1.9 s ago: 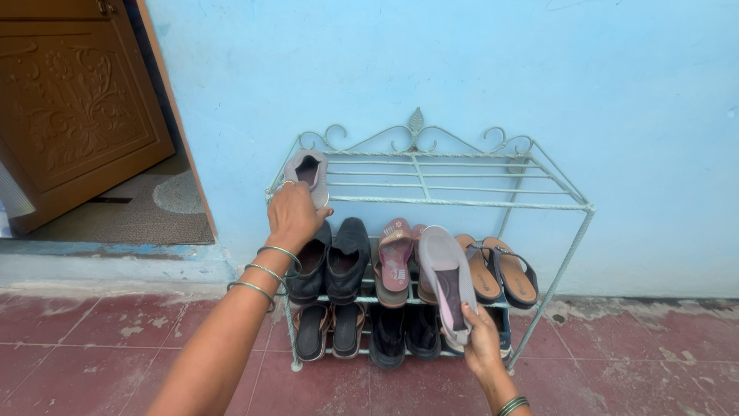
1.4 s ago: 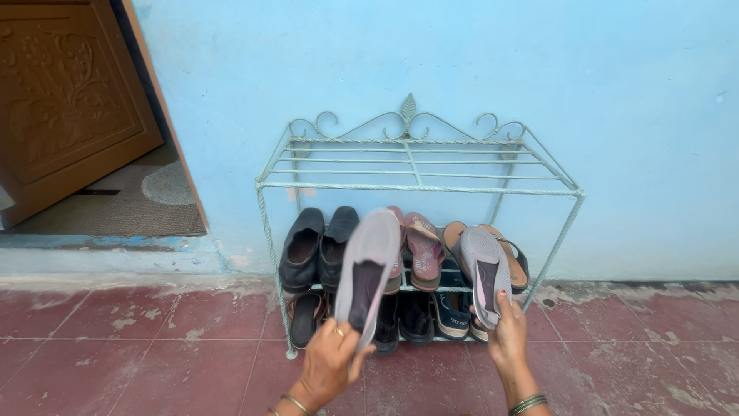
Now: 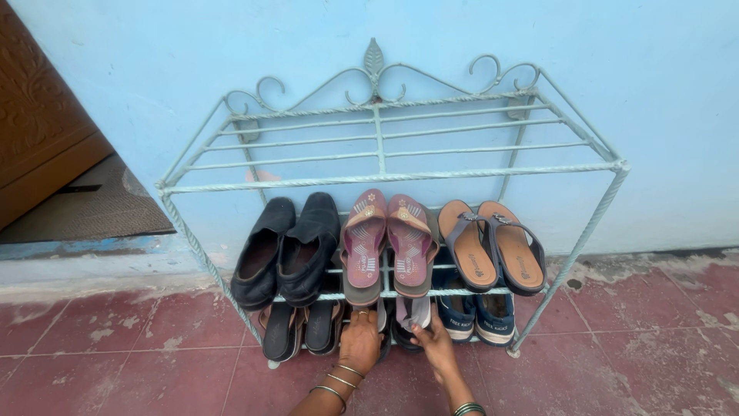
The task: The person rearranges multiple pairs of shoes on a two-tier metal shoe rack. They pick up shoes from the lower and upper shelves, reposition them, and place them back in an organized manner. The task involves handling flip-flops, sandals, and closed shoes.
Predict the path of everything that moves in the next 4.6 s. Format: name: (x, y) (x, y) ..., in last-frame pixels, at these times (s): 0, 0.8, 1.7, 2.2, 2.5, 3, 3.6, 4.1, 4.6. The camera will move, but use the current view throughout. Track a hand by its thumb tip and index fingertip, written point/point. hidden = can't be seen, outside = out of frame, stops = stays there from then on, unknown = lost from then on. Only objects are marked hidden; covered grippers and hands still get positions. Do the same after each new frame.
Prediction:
grey slip-on shoe: (369, 310) (365, 321) (356, 326) stops
grey slip-on shoe: (412, 310) (409, 315) (387, 328) stops
pink wedge sandal: (410, 240) (410, 240) (403, 239) (554, 97) (553, 109) (557, 118) stops
pink wedge sandal: (365, 238) (365, 238) (365, 238) (365, 238) (365, 238) (356, 233) (449, 181) (497, 114) (493, 118)
left hand: (381, 339)/(373, 320) (359, 369)/(346, 327) (329, 346)/(321, 332) (292, 217)/(280, 188) (286, 164)/(271, 143) (281, 167)/(269, 155) (280, 161)/(269, 158) stops
right hand: (413, 325)/(430, 306) (417, 332)/(436, 318) (413, 271)/(423, 244) (551, 191)/(567, 158) (546, 143)/(553, 126) (339, 276)/(368, 242) (512, 267)/(500, 223) (490, 147)/(508, 131) (455, 173)/(468, 160)

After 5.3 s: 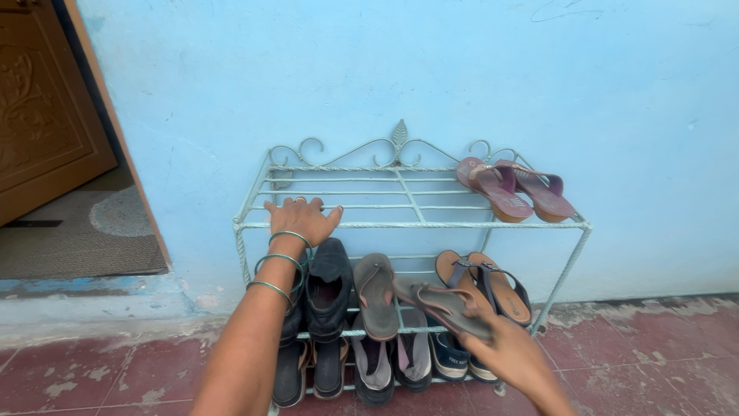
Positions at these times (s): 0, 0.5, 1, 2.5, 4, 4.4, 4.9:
grey slip-on shoe: (372, 362) (372, 362) (372, 362) (372, 362) (382, 400) (303, 271) (279, 192)
grey slip-on shoe: (413, 352) (413, 352) (413, 352) (413, 352) (455, 392) (434, 271) (338, 200)
grey flip-flop with orange trim: (445, 307) (451, 189) (449, 187) (455, 189) stops
grey flip-flop with orange trim: (376, 296) (376, 296) (376, 296) (404, 188) stops
left hand: (338, 209)/(317, 206) (339, 210)/(318, 207) (379, 270)/(367, 244) (419, 227)/(423, 209) outside/(361, 411) (296, 362)/(264, 333) (287, 227)/(270, 211)
right hand: (464, 341)/(472, 312) (451, 226)/(467, 202) (439, 213)/(466, 196) (451, 210)/(470, 194) (492, 371)/(486, 380) (511, 295)/(492, 293) (345, 225)/(354, 232)

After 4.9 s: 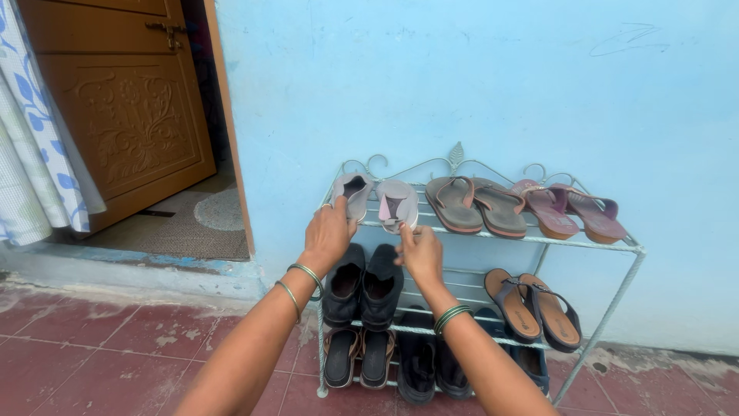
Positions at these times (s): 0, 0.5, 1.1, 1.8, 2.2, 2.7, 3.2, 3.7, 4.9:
left hand: (354, 223)/(343, 210) (363, 231)/(356, 206) (356, 215)/(361, 194) (378, 237)/(375, 204) (389, 236)/(383, 205) (384, 233)/(380, 202) (370, 222)/(374, 203) (348, 226)/(348, 199) (356, 218)/(350, 207)
right hand: (402, 226)/(409, 235) (397, 245)/(393, 217) (383, 223)/(385, 208) (383, 222)/(386, 196) (398, 208)/(395, 198) (389, 212)/(392, 209) (399, 203)/(391, 207) (393, 211)/(390, 207) (381, 226)/(378, 209)

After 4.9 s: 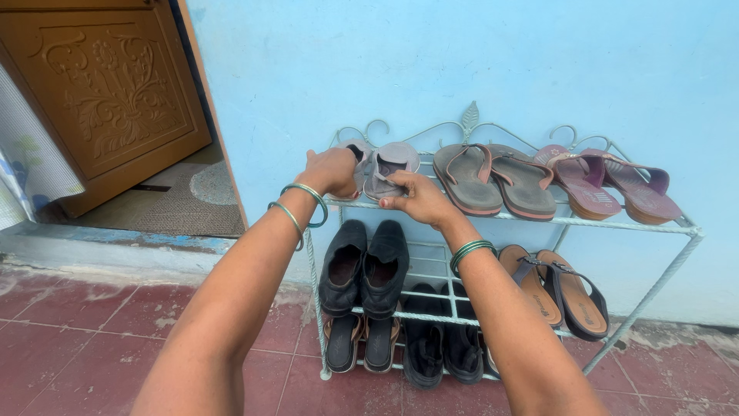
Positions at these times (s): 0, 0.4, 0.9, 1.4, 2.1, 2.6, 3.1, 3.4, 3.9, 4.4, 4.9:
grey flip-flop with orange trim: (522, 183) (522, 183) (522, 183) (522, 183) (522, 183) (522, 183) (522, 183) (515, 176) (495, 177) stops
grey flip-flop with orange trim: (468, 179) (468, 179) (468, 179) (468, 179) (468, 179) (462, 166) (440, 172) stops
black loafer: (344, 267) (344, 267) (344, 267) (344, 267) (344, 267) (344, 267) (344, 267) (344, 267) (344, 267) (347, 264) (436, 271)
black loafer: (386, 268) (386, 268) (386, 268) (386, 268) (386, 268) (386, 268) (386, 268) (386, 268) (386, 268) (393, 264) (487, 274)
left hand: (352, 196)/(345, 183) (356, 187)/(343, 182) (349, 189)/(344, 179) (329, 193)/(337, 182) (382, 202)/(384, 163) (381, 193)/(374, 178) (406, 220)/(407, 193) (400, 226)/(407, 189) (382, 259)/(398, 219) (343, 306)/(338, 281) (431, 322)/(430, 298)
right hand: (381, 206)/(378, 186) (370, 190)/(388, 192) (374, 202)/(389, 179) (384, 193)/(390, 194) (388, 199)/(388, 183) (432, 197)/(440, 176) (421, 213)/(424, 185) (505, 199)/(524, 183) (475, 230)/(495, 209) (376, 317)/(390, 288) (480, 321)/(494, 304)

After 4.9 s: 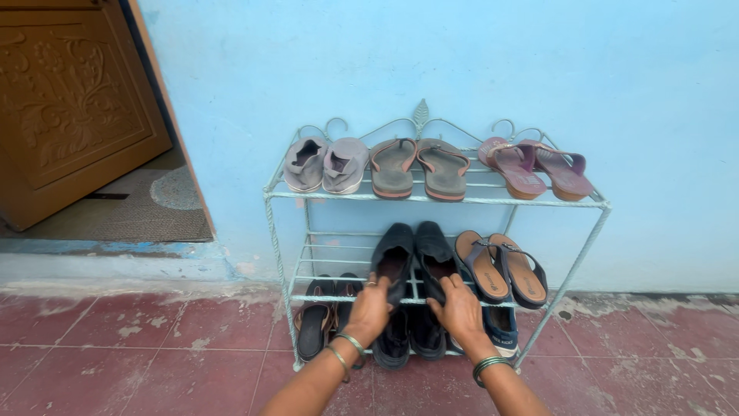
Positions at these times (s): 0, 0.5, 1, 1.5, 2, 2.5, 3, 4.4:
black sandal with brown straps: (313, 324) (313, 324) (303, 316) (302, 321) (307, 368) (307, 276) (308, 261) (312, 261)
black sandal with brown straps: (348, 303) (348, 303) (326, 306) (330, 315) (349, 365) (337, 265) (342, 259) (349, 262)
beige flip-flop: hidden hidden hidden (266, 311) (266, 311) (266, 311) (266, 311) (298, 320)
left hand: (388, 307)/(386, 285) (347, 326)/(342, 311) (320, 350)/(285, 345) (322, 342)/(292, 346) (329, 403)/(289, 383) (326, 295)/(294, 283) (326, 284)/(293, 275) (309, 343)/(300, 345)
right hand: (430, 301)/(442, 285) (396, 330)/(396, 324) (331, 353)/(357, 320) (342, 348)/(363, 320) (367, 405)/(372, 365) (331, 289)/(358, 265) (329, 289)/(360, 268) (376, 292)/(401, 274)

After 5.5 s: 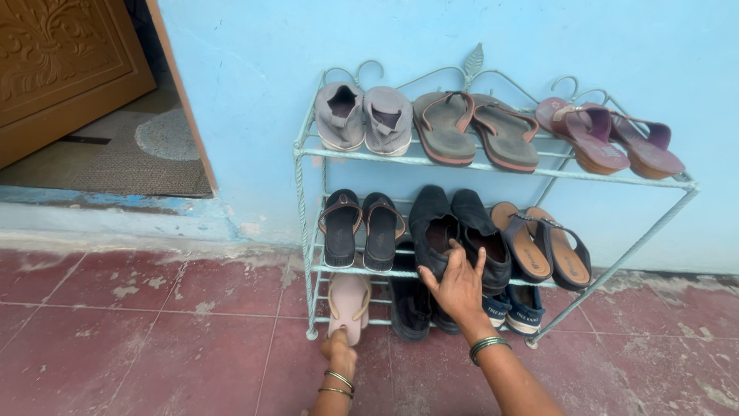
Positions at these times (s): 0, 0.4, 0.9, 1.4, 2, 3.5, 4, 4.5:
black loafer: (433, 231) (433, 234) (439, 276) (405, 345) (367, 294) (359, 301) stops
black loafer: (482, 238) (482, 238) (482, 238) (482, 238) (482, 238) (489, 323) (388, 292) (370, 289)
beige flip-flop: (348, 303) (331, 303) stops
left hand: (343, 323)/(335, 323) (323, 321)/(317, 332) (389, 336)/(387, 328) (410, 366)/(395, 353) (364, 309)/(371, 309) (375, 335)/(374, 333) (379, 316)/(366, 307) (361, 299)/(345, 293)
right hand: (421, 269)/(452, 248) (420, 272)/(450, 253) (430, 356)/(444, 356) outside/(441, 410) (370, 318)/(377, 300) (515, 359)/(528, 365) (386, 303)/(393, 293) (406, 314)/(410, 298)

